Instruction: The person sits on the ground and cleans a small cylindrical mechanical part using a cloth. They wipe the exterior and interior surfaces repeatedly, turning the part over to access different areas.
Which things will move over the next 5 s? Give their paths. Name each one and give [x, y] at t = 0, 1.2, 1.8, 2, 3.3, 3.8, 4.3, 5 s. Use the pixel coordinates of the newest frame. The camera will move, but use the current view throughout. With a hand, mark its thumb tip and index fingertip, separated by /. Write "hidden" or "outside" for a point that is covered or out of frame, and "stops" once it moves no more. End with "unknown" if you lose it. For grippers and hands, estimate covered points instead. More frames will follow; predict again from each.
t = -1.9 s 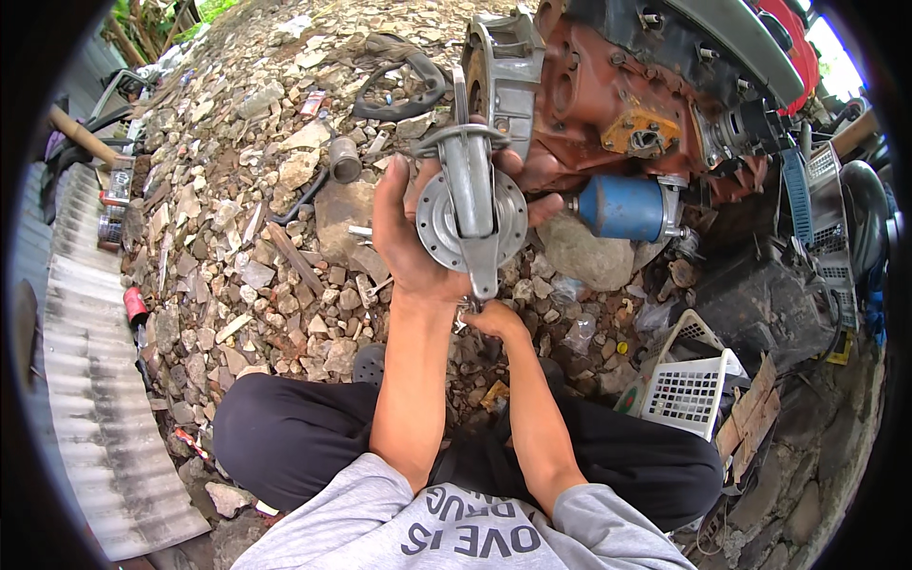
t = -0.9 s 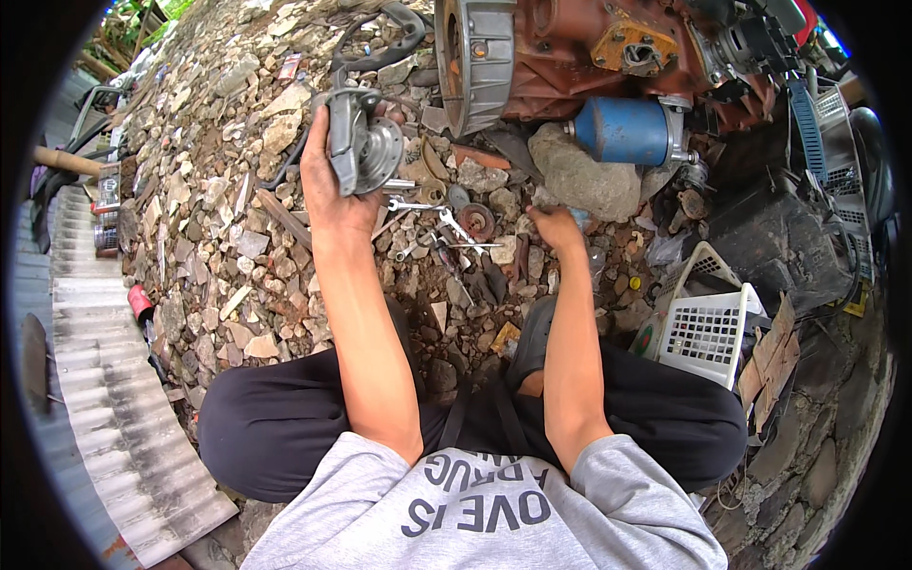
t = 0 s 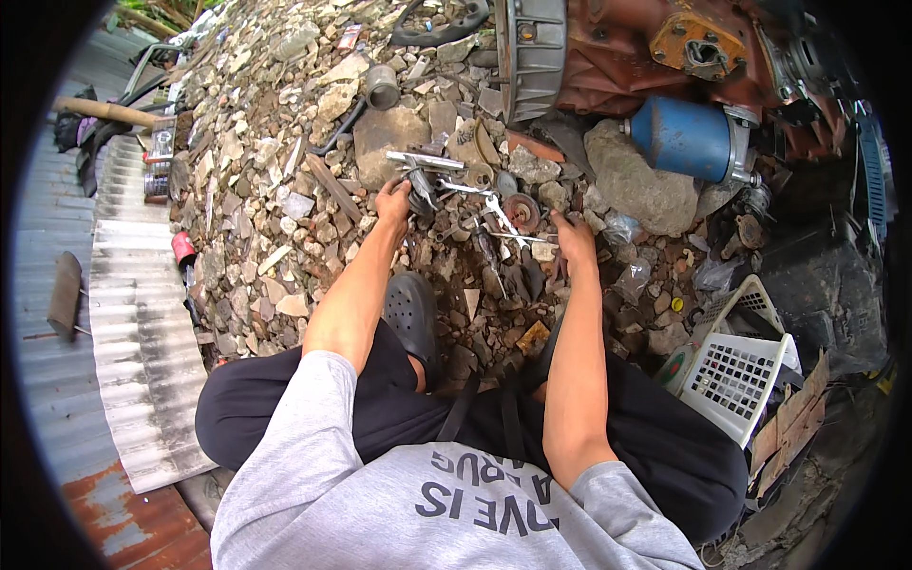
silver fuel pump body with lever: [420, 194] [405, 189] [409, 180] [406, 174] [407, 173] [407, 183] stops
grey double-round pump housing: [507, 188] [507, 188] [507, 188] [507, 188] [507, 188] [507, 188] [514, 194] [536, 186]
left hand: [407, 180]/[403, 177] [405, 185]/[376, 192] [409, 175]/[374, 181] [430, 173]/[406, 175] [431, 185]/[421, 169] [467, 197]/[461, 180] [531, 206]/[517, 209] [525, 176]/[542, 181]
right hand: [552, 214]/[561, 216] [554, 209]/[568, 214] [551, 220]/[555, 229] [544, 227]/[548, 237] [531, 225]/[536, 228] [533, 222]/[545, 224] [541, 219]/[552, 217] [583, 198]/[588, 199]

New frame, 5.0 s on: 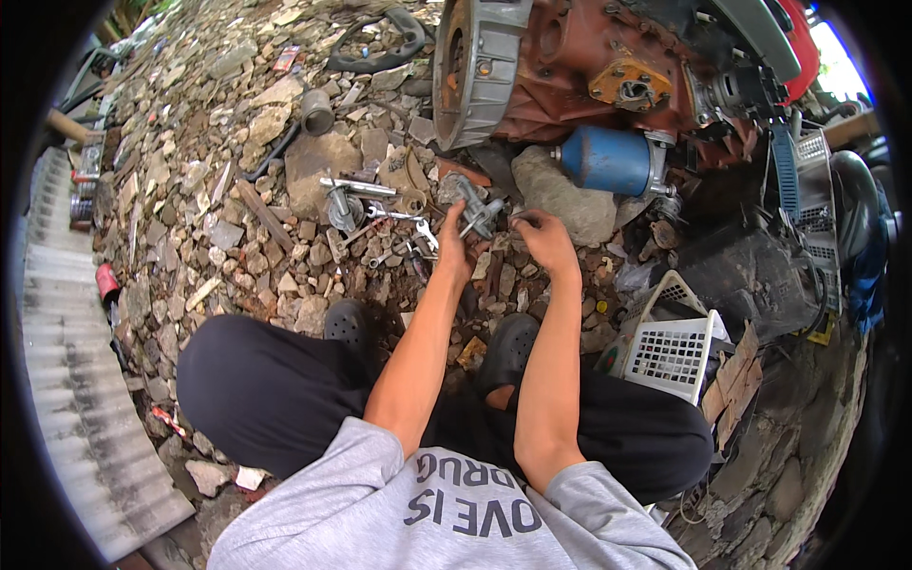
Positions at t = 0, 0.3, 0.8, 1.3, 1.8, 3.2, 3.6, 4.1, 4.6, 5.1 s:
grey double-round pump housing: [472, 209] [476, 200] [494, 197] [522, 207] [534, 208] [556, 194] [554, 192] [507, 241] hidden hidden
round reddish-brown diaphragm with rod: [463, 225] [463, 221] [468, 217] [454, 210] [452, 204] [477, 175] [480, 176] [505, 176] [514, 189] [526, 189]
left hand: [459, 201]/[473, 206] [466, 204]/[471, 205] [459, 195]/[471, 191] [438, 187]/[460, 184] [457, 200]/[455, 181] [460, 188]/[479, 142] [474, 191]/[486, 138] [483, 178]/[496, 106] [463, 152]/[521, 123] [488, 164]/[526, 130]
right hand: [516, 219]/[518, 219] [497, 199]/[506, 204] [512, 201]/[504, 191] [547, 210]/[523, 199] [558, 216]/[529, 197] [593, 206]/[553, 180] [592, 206]/[557, 180] [524, 203]/[506, 207] [487, 235]/[489, 231] [489, 234]/[490, 233]

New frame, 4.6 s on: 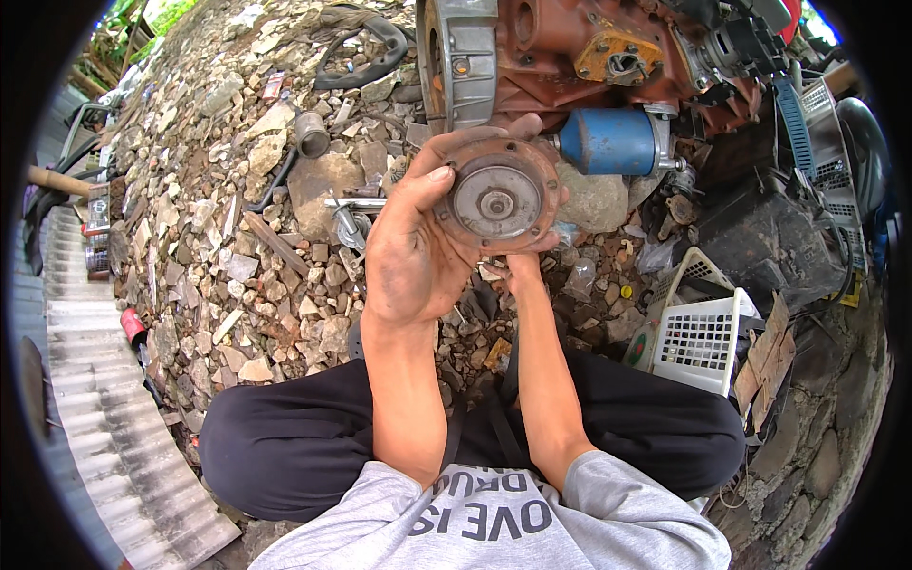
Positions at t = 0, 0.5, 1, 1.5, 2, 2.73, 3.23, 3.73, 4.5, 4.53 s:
round reddish-brown diaphragm with rod: [497, 198] [511, 197] [500, 172] [493, 156] [509, 161] [510, 153] [515, 151] [531, 140] [546, 142] [547, 142]
left hand: [436, 167]/[498, 122] [465, 176]/[505, 129] [443, 151]/[486, 117] [442, 146]/[478, 105] [464, 148]/[501, 95] [454, 144]/[494, 88] [475, 166]/[485, 84] [525, 230]/[374, 91] [525, 169]/[510, 121] [528, 171]/[512, 127]
right hand: [501, 233]/[503, 228] [503, 232]/[504, 230] [541, 158]/[530, 158] [498, 190]/[522, 151] [512, 189]/[539, 158] [510, 185]/[541, 152] [516, 183]/[544, 150] [538, 185]/[546, 134] [593, 169]/[576, 143] [592, 172]/[576, 144]

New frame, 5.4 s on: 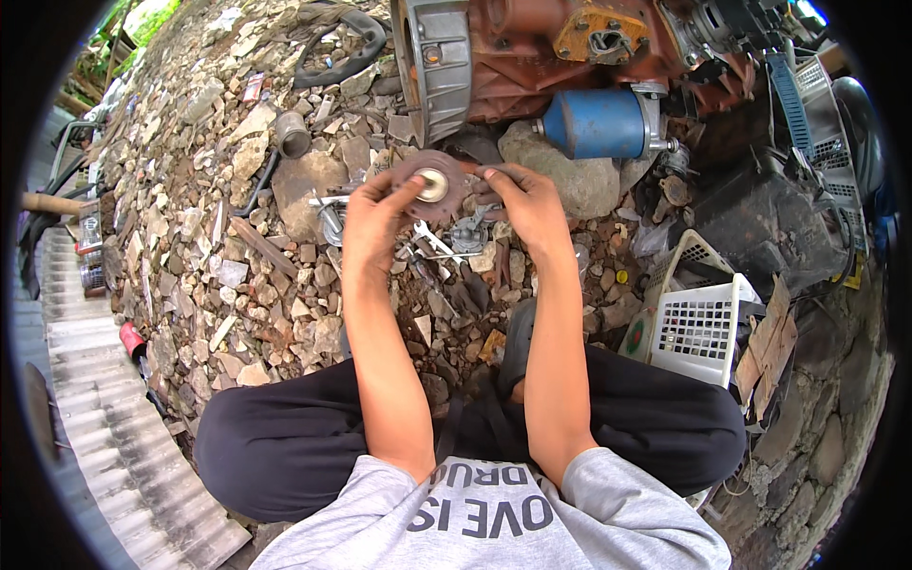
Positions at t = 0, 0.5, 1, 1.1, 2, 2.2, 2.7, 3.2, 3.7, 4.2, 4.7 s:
round reddish-brown diaphragm with rod: [430, 185] [394, 162] [419, 176] [424, 177] [448, 174] [461, 176] [458, 173] [449, 167] [456, 164] [433, 167] [444, 170]
dirty grey-brown cloth: [470, 291] [471, 294] [481, 261] [500, 220] [476, 198] [485, 197] [554, 157] [488, 161] [495, 168] [492, 169] [478, 175]
left hand: [420, 177]/[420, 168] [380, 160]/[387, 149] [352, 143]/[406, 142] [361, 142]/[424, 143] [464, 166]/[451, 181] [474, 172]/[462, 179] [438, 155]/[444, 169] [450, 155]/[446, 166] [444, 154]/[442, 163] [411, 147]/[422, 161] [429, 145]/[435, 164]
right hand: [491, 179]/[483, 180] [457, 290]/[480, 295] [485, 243]/[489, 238] [521, 201]/[517, 194] [476, 182]/[473, 178] [491, 167]/[487, 182] [575, 147]/[562, 141] [503, 167]/[497, 164] [512, 158]/[503, 164] [518, 158]/[502, 152] [484, 172]/[478, 162]

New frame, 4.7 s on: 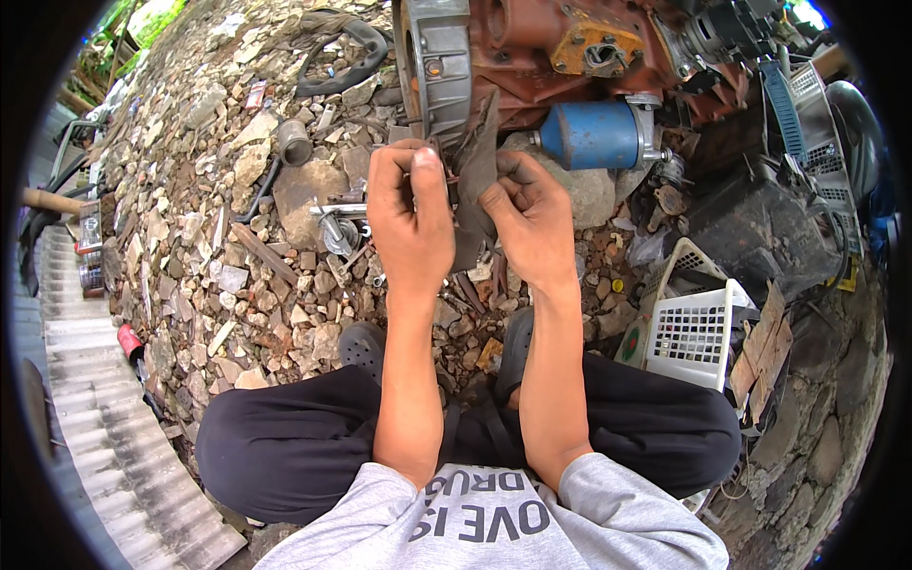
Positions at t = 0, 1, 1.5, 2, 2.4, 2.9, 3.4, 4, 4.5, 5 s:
round reddish-brown diaphragm with rod: [443, 180] [446, 186] [448, 188] [409, 170] [438, 177] [415, 172] [421, 170] [434, 167] [443, 168] [452, 175]
dirty grey-brown cloth: [476, 182] [465, 178] [474, 224] [534, 165] [472, 191] [518, 165] [504, 165] [497, 153] [478, 173] [479, 183]
left hand: [429, 156]/[434, 174] [437, 159]/[446, 168] [448, 189]/[440, 177] [399, 162]/[407, 170] [432, 175]/[425, 181] [414, 173]/[409, 177] [422, 166]/[417, 173] [437, 162]/[431, 166] [446, 166]/[438, 173] [458, 177]/[449, 178]
right hand: [481, 182]/[475, 172] [468, 190]/[464, 183] [477, 186]/[460, 183] [548, 165]/[534, 145] [479, 178]/[468, 180] [526, 163]/[523, 143] [526, 160]/[526, 130] [528, 166]/[510, 152] [491, 175]/[485, 175] [498, 165]/[487, 181]

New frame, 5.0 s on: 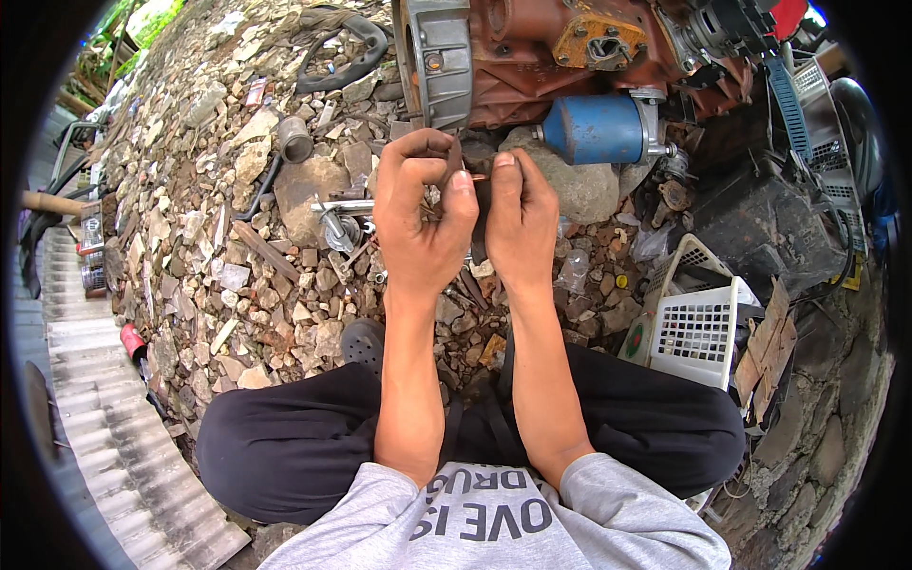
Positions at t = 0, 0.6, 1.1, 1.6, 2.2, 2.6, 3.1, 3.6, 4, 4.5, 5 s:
round reddish-brown diaphragm with rod: [452, 171] [433, 165] [439, 169] [435, 164] [373, 178] [410, 183] [422, 181] [420, 185] [420, 189] [408, 189] [417, 189]
dirty grey-brown cloth: [480, 178] [483, 161] [485, 153] [472, 143] [421, 289] hidden hidden hidden hidden hidden hidden
folded reddish-brown sandpaper: [503, 276] [503, 276] [503, 276] [503, 276] [503, 263] [503, 260] [526, 178] [518, 174] [501, 199] [507, 207] [504, 212]
left hand: [459, 172]/[449, 174] [440, 169]/[428, 173] [449, 171]/[438, 177] [433, 164]/[428, 166] [350, 165]/[356, 161] [369, 171]/[401, 130] [394, 174]/[421, 102] [394, 178]/[423, 111] [397, 182]/[424, 116] [390, 183]/[403, 111] [400, 185]/[413, 112]
right hand: [499, 160]/[489, 176] [512, 158]/[499, 180] [490, 170]/[485, 172] [473, 172]/[470, 160] [456, 258]/[465, 264] [492, 262]/[509, 262] [538, 172]/[523, 159] [536, 161]/[511, 143] [494, 178]/[497, 163] [509, 166]/[497, 150] [495, 176]/[491, 171]

